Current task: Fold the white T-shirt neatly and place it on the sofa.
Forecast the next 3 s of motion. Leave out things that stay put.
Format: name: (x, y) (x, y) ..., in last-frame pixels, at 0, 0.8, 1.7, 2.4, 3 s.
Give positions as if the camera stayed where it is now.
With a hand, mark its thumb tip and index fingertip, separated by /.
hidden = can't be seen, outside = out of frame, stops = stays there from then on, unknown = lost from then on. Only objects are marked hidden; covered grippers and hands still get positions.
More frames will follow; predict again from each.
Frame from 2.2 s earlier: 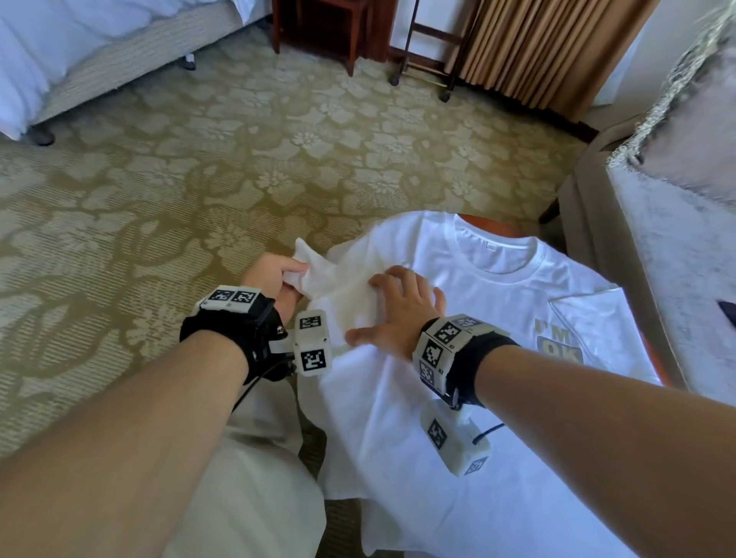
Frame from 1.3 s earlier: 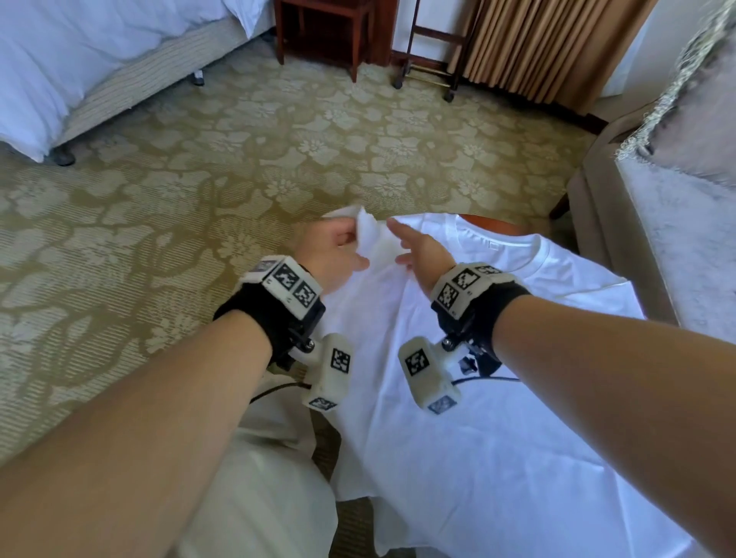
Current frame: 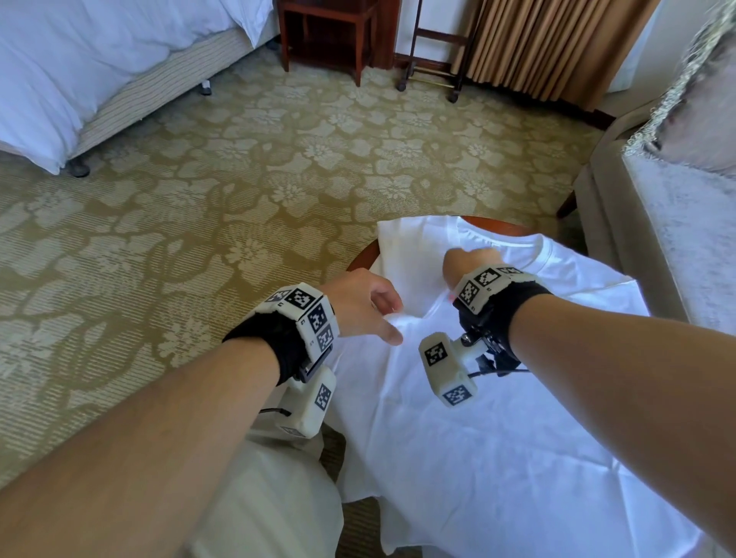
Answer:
white T-shirt: (489, 403) (492, 389) (490, 373) (484, 373) (476, 368)
left hand: (402, 339)/(402, 309) (369, 286)/(364, 284) (366, 270)/(353, 275) (420, 221)/(380, 226) (392, 212)/(368, 231)
right hand: (454, 265)/(461, 265) (408, 252)/(416, 254) (401, 222)/(406, 235) (579, 243)/(598, 236) (626, 278)/(632, 284)

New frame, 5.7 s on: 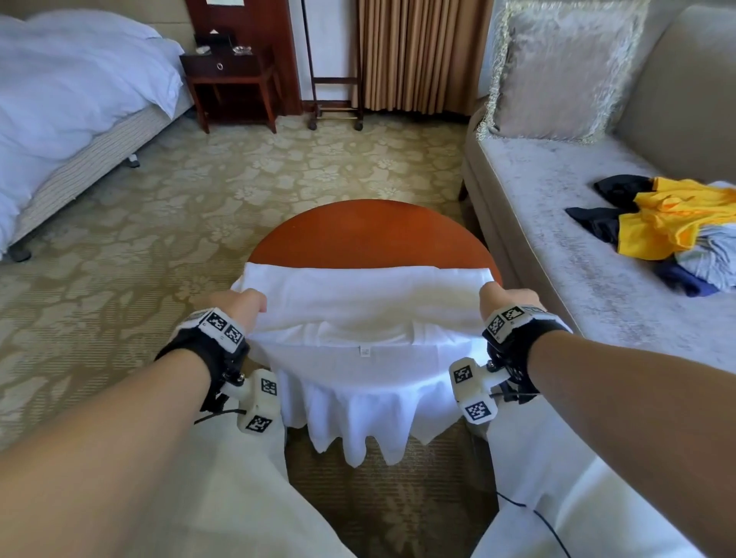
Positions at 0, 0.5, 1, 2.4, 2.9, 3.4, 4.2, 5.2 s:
white T-shirt: (368, 339) (367, 334) (369, 315) (357, 308) (358, 311) (357, 318) (370, 310) (371, 310)
left hand: (266, 310)/(250, 314) (322, 309)/(299, 280) (328, 268)/(299, 246) (248, 270)/(236, 283) (240, 270)/(238, 282) (244, 290)/(223, 295) (288, 231)/(264, 237) (270, 223)/(254, 241)
right hand: (490, 295)/(498, 311) (415, 307)/(466, 279) (400, 253)/(438, 230) (447, 266)/(471, 259) unknown

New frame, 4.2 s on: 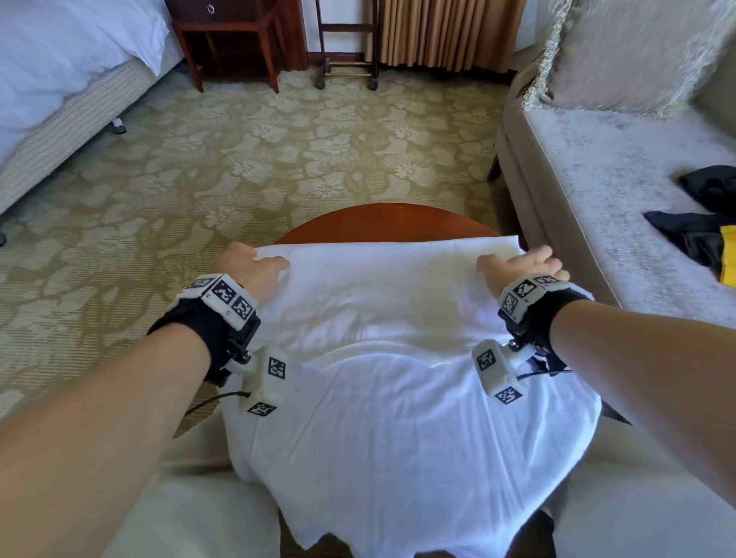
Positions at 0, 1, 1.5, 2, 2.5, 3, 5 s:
white T-shirt: (397, 374) (397, 371) (394, 370) (395, 367) (395, 363) (394, 361) (391, 395)
left hand: (286, 260)/(254, 264) (261, 245)/(241, 267) (258, 234)/(250, 264) unknown
right hand: (491, 268)/(531, 266) (514, 234)/(518, 248) (513, 234)/(514, 252) unknown

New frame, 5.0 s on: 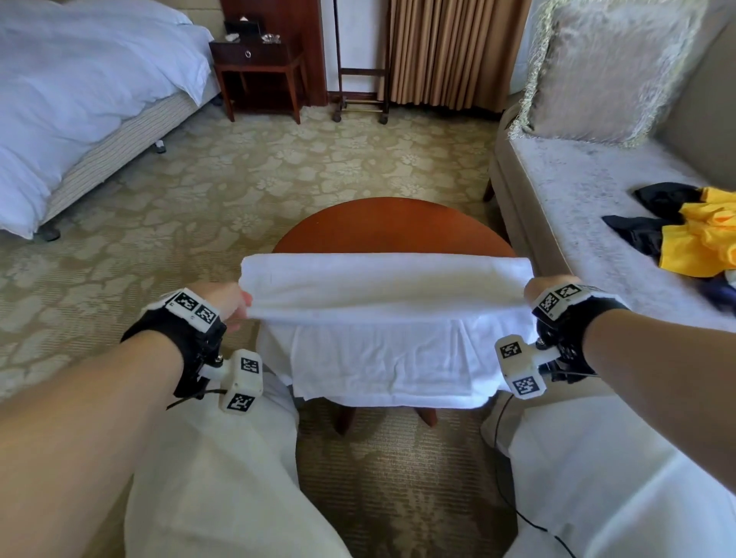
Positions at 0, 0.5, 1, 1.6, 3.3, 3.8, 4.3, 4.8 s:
white T-shirt: (388, 322) (387, 324) (391, 328) (388, 313) hidden (387, 299) stops
left hand: (242, 304)/(244, 301) (317, 281)/(294, 264) (313, 281)/(273, 261) (335, 264)/(307, 244) unknown

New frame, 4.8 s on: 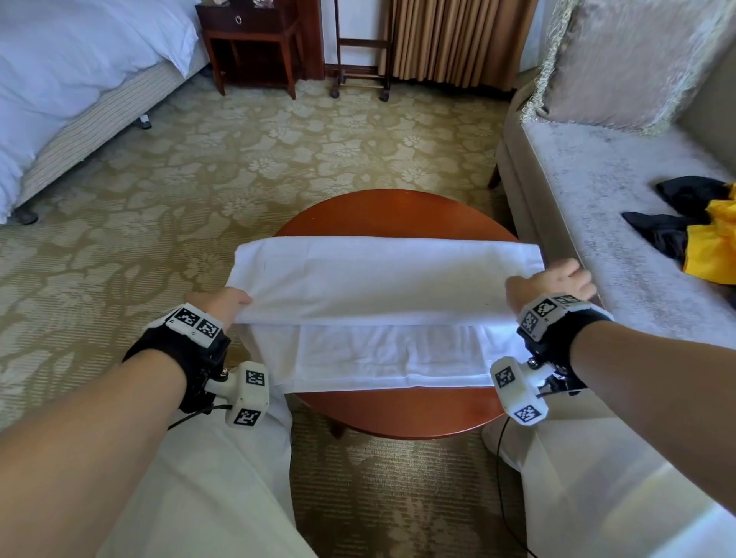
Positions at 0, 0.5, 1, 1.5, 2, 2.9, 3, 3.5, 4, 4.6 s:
white T-shirt: (389, 313) (392, 315) (390, 318) (400, 302) (401, 304) (400, 305) (399, 306) (398, 306) (405, 316) (403, 322)
left hand: (268, 290)/(237, 308) (232, 284)/(219, 295) (312, 272)/(285, 242) (335, 269)/(300, 240) (342, 310)/(316, 263) (250, 288)/(260, 280) (248, 298)/(260, 281) (244, 283)/(261, 283) (220, 278)/(241, 281) (301, 311)/(282, 301)
right hand: (521, 284)/(561, 271) (438, 301)/(478, 272) (419, 306)/(459, 263) (428, 294)/(466, 251) (430, 307)/(477, 263) (496, 313)/(498, 292) (511, 316)/(514, 294) (551, 305)/(543, 295) (590, 299)/(575, 298) (530, 322)/(536, 307)

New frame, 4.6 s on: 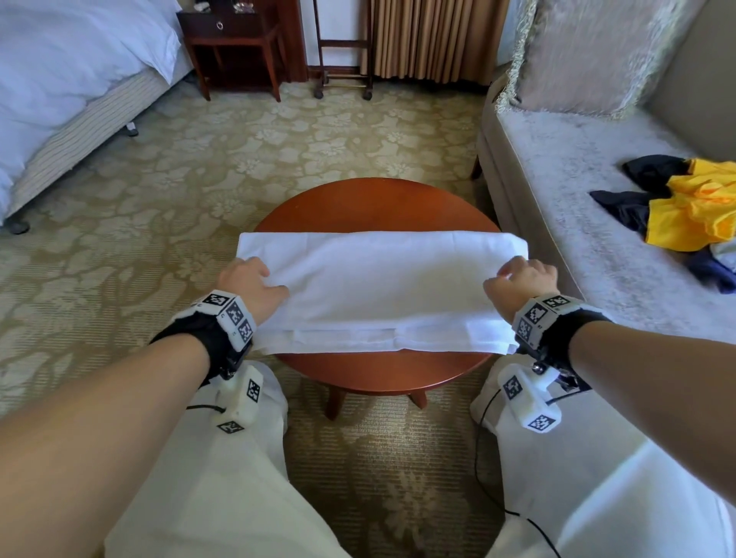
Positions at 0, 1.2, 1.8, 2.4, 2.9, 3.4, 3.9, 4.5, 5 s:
white T-shirt: (379, 292) (372, 250) (377, 258) (377, 259) (377, 260) (380, 260) (377, 262) (366, 274) (352, 300)
left hand: (285, 287)/(267, 279) (358, 286)/(363, 280) (350, 281)/(354, 282) (449, 293)/(448, 275) (510, 299)/(515, 284) (522, 294)/(526, 297) (524, 326)/(516, 296) (415, 350)/(421, 347) (414, 393)/(418, 392)
right hand: (494, 285)/(501, 273) (471, 278)/(466, 272) (473, 295)/(461, 293) (519, 301)/(519, 285) (524, 311)/(540, 299) (531, 306)/(535, 302) (520, 307)/(521, 303) (473, 297)/(499, 297) (485, 318)/(496, 322)

